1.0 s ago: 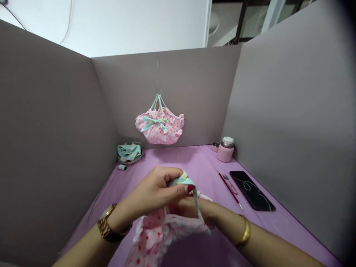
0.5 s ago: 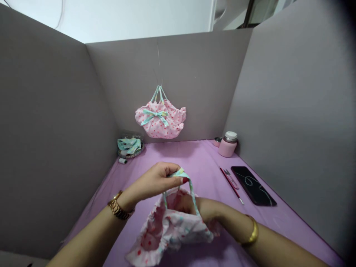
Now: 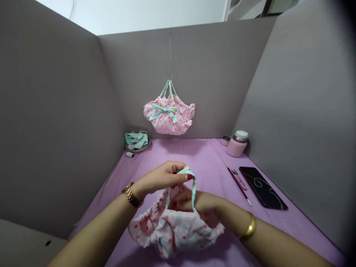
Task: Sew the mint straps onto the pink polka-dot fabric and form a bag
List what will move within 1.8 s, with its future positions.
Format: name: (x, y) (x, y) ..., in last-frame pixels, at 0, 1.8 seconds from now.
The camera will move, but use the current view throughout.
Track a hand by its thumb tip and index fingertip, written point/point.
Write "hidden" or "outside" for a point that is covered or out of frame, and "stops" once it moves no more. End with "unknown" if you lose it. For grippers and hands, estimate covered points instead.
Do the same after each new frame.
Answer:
pink polka-dot bag with mint straps, no bow: (176, 225) (185, 227)
left hand: (192, 177)/(188, 183) (181, 256)/(177, 261)

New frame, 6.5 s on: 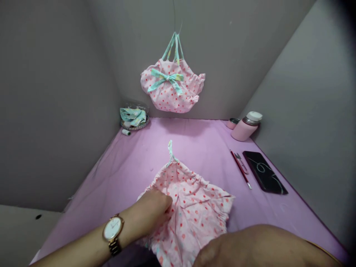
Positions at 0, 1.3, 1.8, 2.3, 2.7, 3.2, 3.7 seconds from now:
pink polka-dot bag with mint straps, no bow: (185, 214) (187, 214) (187, 216) (184, 216) (179, 212) (178, 216) (175, 232)
left hand: (166, 215)/(167, 219) (190, 212)/(202, 198) (186, 222)/(202, 214) (172, 214)/(173, 222) (164, 155)/(161, 148) (179, 164)/(181, 164) unknown

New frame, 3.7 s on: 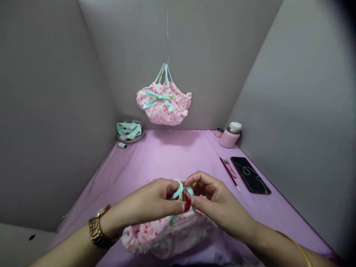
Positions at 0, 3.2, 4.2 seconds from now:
pink polka-dot bag with mint straps, no bow: (170, 226) (172, 183) (163, 179)
right hand: (185, 197)/(185, 188) (177, 119)/(167, 129) (161, 131)/(158, 139)

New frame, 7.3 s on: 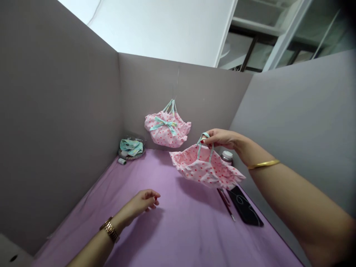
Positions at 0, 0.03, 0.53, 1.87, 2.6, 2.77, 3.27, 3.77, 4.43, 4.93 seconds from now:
pink polka-dot bag with mint straps, no bow: (207, 167) (207, 167) (187, 195) (176, 216) (192, 186) (190, 176) (183, 180) (185, 198) (183, 199) (185, 211)
left hand: (158, 197)/(159, 197) (159, 194)/(161, 192) (187, 182)/(189, 196) (179, 202)/(179, 212) (174, 173)/(168, 165) (178, 186)/(170, 165) (178, 187)/(187, 182) (159, 201)/(164, 205) (180, 169)/(180, 170) (195, 179)/(195, 179)
right hand: (201, 144)/(205, 143) (201, 144)/(205, 143) (191, 157)/(195, 156) (181, 166)/(183, 167) (205, 134)/(197, 134) (204, 133)/(198, 135) (198, 137)/(196, 142) (189, 157)/(189, 158) (192, 182)/(192, 181) (183, 189)/(179, 196)

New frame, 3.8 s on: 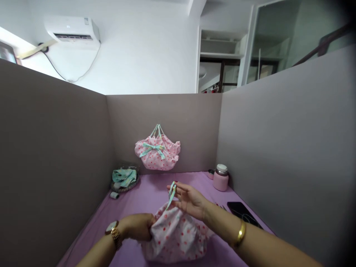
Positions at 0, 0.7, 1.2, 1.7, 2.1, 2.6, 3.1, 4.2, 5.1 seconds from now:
pink polka-dot bag with mint straps, no bow: (176, 233) (173, 234) (176, 250) (174, 258) (171, 216) (168, 177) (165, 178) (165, 189) (173, 224)
left hand: (148, 242)/(154, 246) (168, 196)/(169, 197) (182, 207)/(183, 207) (180, 218)/(184, 212) (179, 174)/(181, 172) (173, 146)/(173, 145) (170, 148)/(169, 147) (178, 144)/(181, 142) (191, 192)/(195, 194)
right hand: (175, 182)/(175, 183) (180, 210)/(181, 209) (174, 221)/(171, 230) unknown

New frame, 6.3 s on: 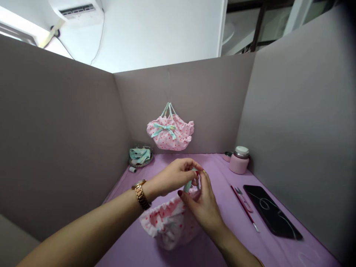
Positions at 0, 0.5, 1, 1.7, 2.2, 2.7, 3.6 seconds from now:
pink polka-dot bag with mint straps, no bow: (172, 220) (182, 225) (188, 225) (195, 230) stops
left hand: (199, 177)/(205, 173) (163, 244)/(179, 208) (175, 258)/(183, 262) outside (190, 258)/(193, 256) outside unknown
right hand: (181, 190)/(193, 168) (195, 180)/(191, 174) (199, 191)/(205, 171) outside (205, 265)/(193, 245) outside outside/(207, 263)

